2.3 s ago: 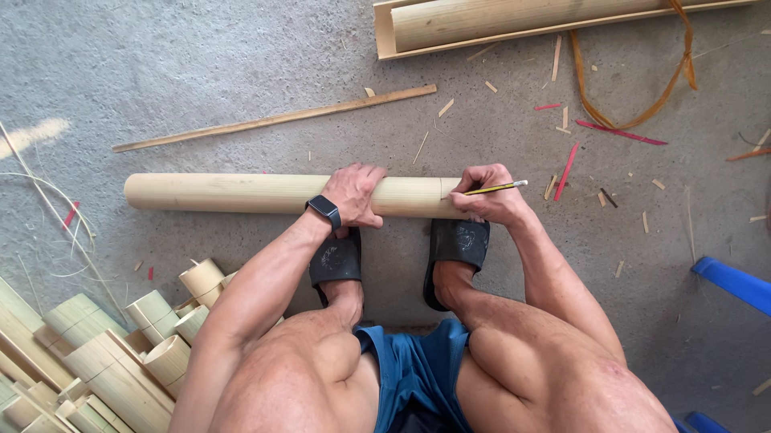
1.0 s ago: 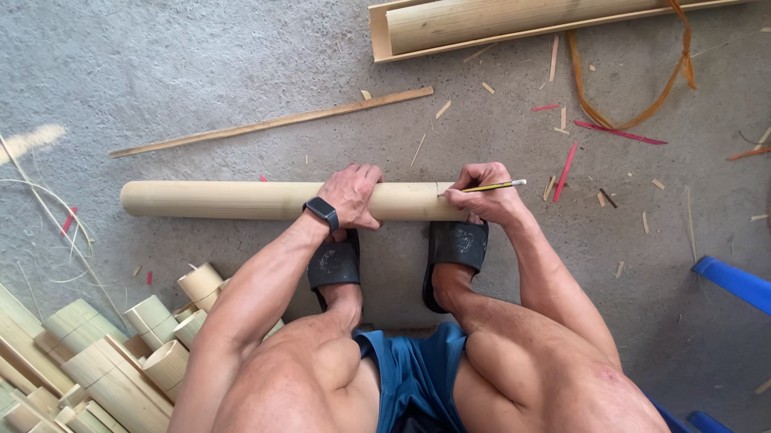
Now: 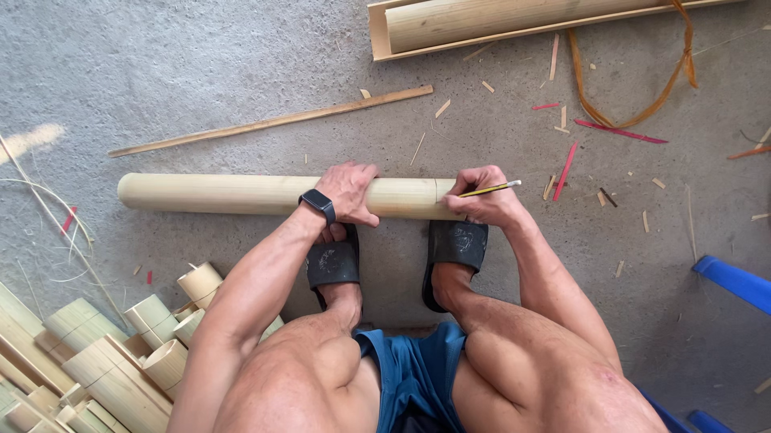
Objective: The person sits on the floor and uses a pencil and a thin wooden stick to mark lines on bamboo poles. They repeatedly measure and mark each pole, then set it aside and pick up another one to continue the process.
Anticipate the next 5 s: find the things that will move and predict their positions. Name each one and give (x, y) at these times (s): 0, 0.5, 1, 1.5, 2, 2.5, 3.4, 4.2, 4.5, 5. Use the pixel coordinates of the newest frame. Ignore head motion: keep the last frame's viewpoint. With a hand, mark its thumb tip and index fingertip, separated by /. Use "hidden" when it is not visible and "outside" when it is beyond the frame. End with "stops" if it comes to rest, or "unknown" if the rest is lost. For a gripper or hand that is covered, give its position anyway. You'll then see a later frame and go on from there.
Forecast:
yellow and black pencil: (484, 190) (486, 194) (480, 195) (485, 190) (435, 208) (457, 201) (504, 205) (498, 163) (419, 134) (447, 144)
thin wooden stick: (272, 121) (272, 121) (272, 121) (272, 121) (272, 121) (272, 121) (272, 121) (272, 121) (287, 137) (307, 140)
pale bamboo pole: (298, 195) (296, 192) (292, 188) (221, 244) outside outside hidden hidden hidden outside
pale greenish bamboo pole: (530, 14) (530, 14) (530, 14) (530, 14) (530, 14) (530, 14) (585, 11) (389, 185) (390, 185) (377, 176)
left hand: (374, 221)/(374, 177) (375, 217)/(376, 178) (377, 211)/(377, 177) (338, 236)/(345, 193) outside outside (415, 57)/(414, 28) (245, 246)/(246, 216) (243, 218)/(243, 185) (216, 187)/(199, 175)
right hand: (448, 198)/(454, 200) (448, 200)/(454, 201) (445, 201)/(450, 201) (446, 180)/(453, 184) (403, 205)/(408, 210) (423, 197)/(424, 203) (489, 195)/(476, 209) (491, 156)/(485, 159) (427, 138)/(422, 119) (466, 146)/(459, 134)

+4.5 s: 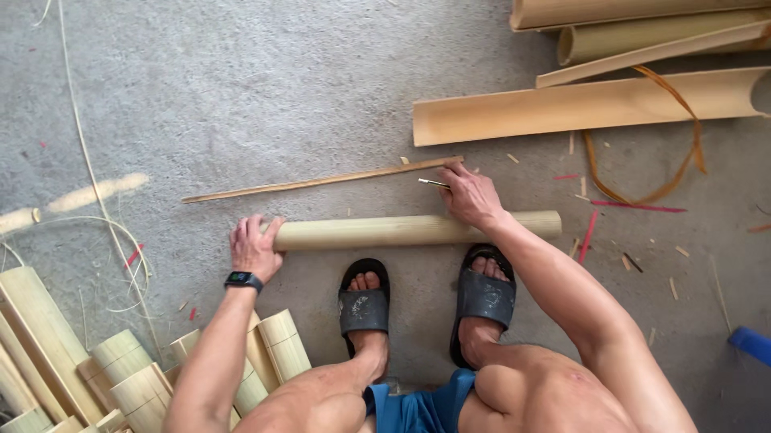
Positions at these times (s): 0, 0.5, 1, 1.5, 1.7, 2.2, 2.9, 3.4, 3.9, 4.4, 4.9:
yellow and black pencil: (436, 184) (462, 195) (502, 220) (463, 216) (462, 220) (462, 220) (490, 241) (476, 239) (475, 237) (479, 241) (485, 240)
thin wooden stick: (323, 182) (338, 185) (372, 214) (360, 211) (360, 211) (353, 213) (310, 240) (307, 242) (308, 240) (313, 196) (313, 196)
pale greenish bamboo pole: (410, 230) (398, 222) (392, 214) (391, 215) (392, 215) (399, 213) (320, 242) (323, 244) (324, 243) (325, 244) (333, 247)
left hand: (276, 251)/(281, 222) (257, 224)/(245, 214) (245, 212)/(236, 206) (243, 210)/(233, 209) (245, 208)/(234, 206) (396, 226)/(399, 201) (312, 258)/(321, 227) (320, 255)/(329, 229) (321, 256)/(330, 228) (375, 258)/(371, 224) (391, 262)/(397, 233)
right hand: (443, 188)/(439, 172) (478, 196)/(473, 186) (496, 223)/(490, 209) (458, 218)/(453, 209) (460, 221)/(451, 210) (458, 226)/(455, 215) (456, 242)/(456, 243) (444, 240)/(451, 243) (444, 242)/(453, 244) (446, 242)/(453, 243) (454, 241)/(461, 243)

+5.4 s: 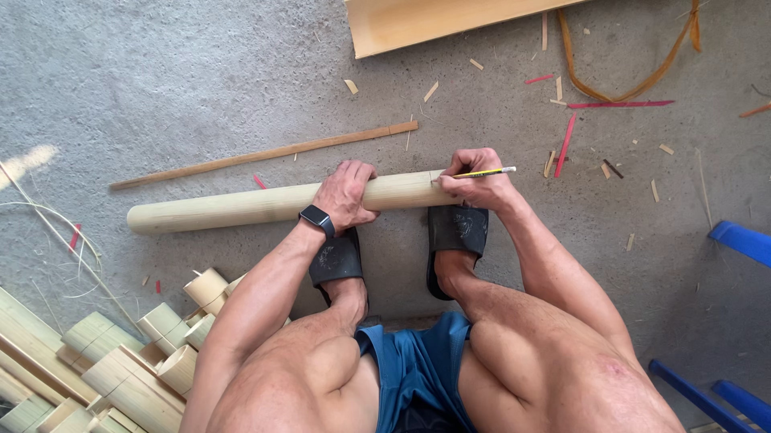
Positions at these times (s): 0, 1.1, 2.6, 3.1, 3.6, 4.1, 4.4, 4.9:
yellow and black pencil: (476, 174) (478, 177) (479, 174) (488, 172) (466, 193) (460, 212) (462, 216) (466, 205)
pale greenish bamboo pole: (306, 201) (305, 201) (305, 202) (302, 201) outside outside outside (207, 421)
left hand: (373, 210)/(372, 177) (382, 212)/(374, 184) (387, 213)/(378, 174) (391, 214)/(394, 167) (168, 298)/(93, 267) outside (251, 407)/(192, 408) (284, 234)/(249, 193)
right hand: (443, 181)/(450, 184) (444, 184)/(452, 187) (444, 181)/(451, 185) (449, 174)/(454, 177) (425, 190)/(433, 192) (424, 215)/(427, 215) (426, 218)/(429, 220) (442, 192)/(432, 211)

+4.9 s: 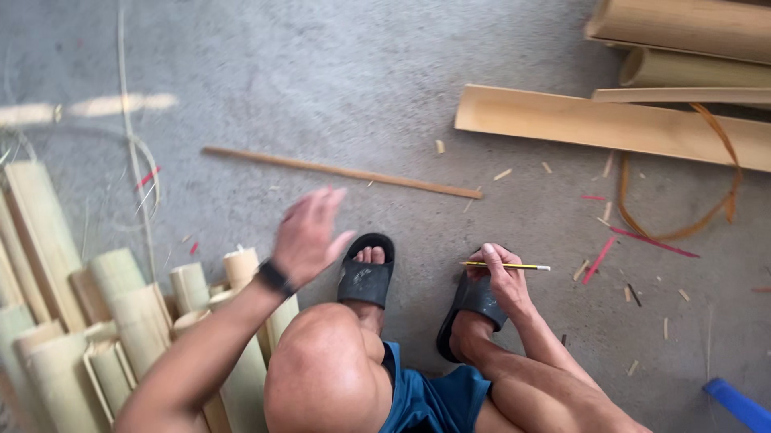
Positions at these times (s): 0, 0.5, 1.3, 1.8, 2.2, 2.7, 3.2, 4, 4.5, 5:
yellow and black pencil: (506, 266) (559, 273) (480, 238) (448, 246) (532, 271) (648, 293) outside (461, 196) (503, 233) (563, 262)
thin wooden stick: (342, 172) (342, 172) (342, 172) (342, 172) (342, 172) (342, 172) (342, 172) (327, 180) (365, 191) (390, 219)
split tan bamboo half-pole: (632, 126) (641, 108) (428, 123) (358, 140) (388, 214) (418, 263) (404, 256) (409, 243) stops
orange strap loop: (681, 232) (681, 232) (681, 232) (681, 232) (681, 232) (544, 107) outside outside stops
left hand: (349, 237)/(339, 193) (519, 124)/(520, 130) (332, 189)/(351, 203) (385, 209)/(401, 221) (371, 234)/(403, 187) (396, 272)/(419, 235) (324, 211)/(303, 203) (260, 185)/(260, 186) (258, 174)/(255, 173) (260, 183)/(251, 169)
right hand: (487, 248)/(473, 262) (543, 256)/(520, 271) (445, 258)/(447, 225) (420, 284)/(438, 246) (517, 312)/(511, 263) (590, 91)/(584, 93) outside (463, 215)/(472, 201) (501, 244)/(500, 242) (547, 274)/(542, 272)

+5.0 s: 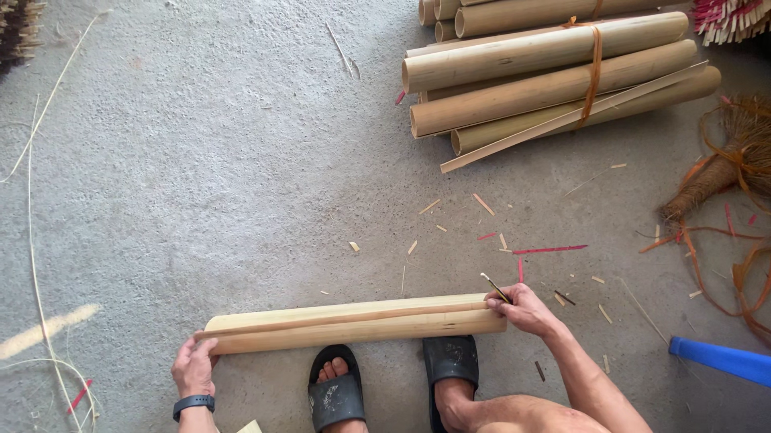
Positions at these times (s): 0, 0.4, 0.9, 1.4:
yellow and black pencil: (496, 289) (503, 293) (502, 308) (513, 293)
right hand: (490, 304)/(487, 305) (492, 305)/(496, 303) (488, 312)/(490, 303) (486, 307)/(497, 290)

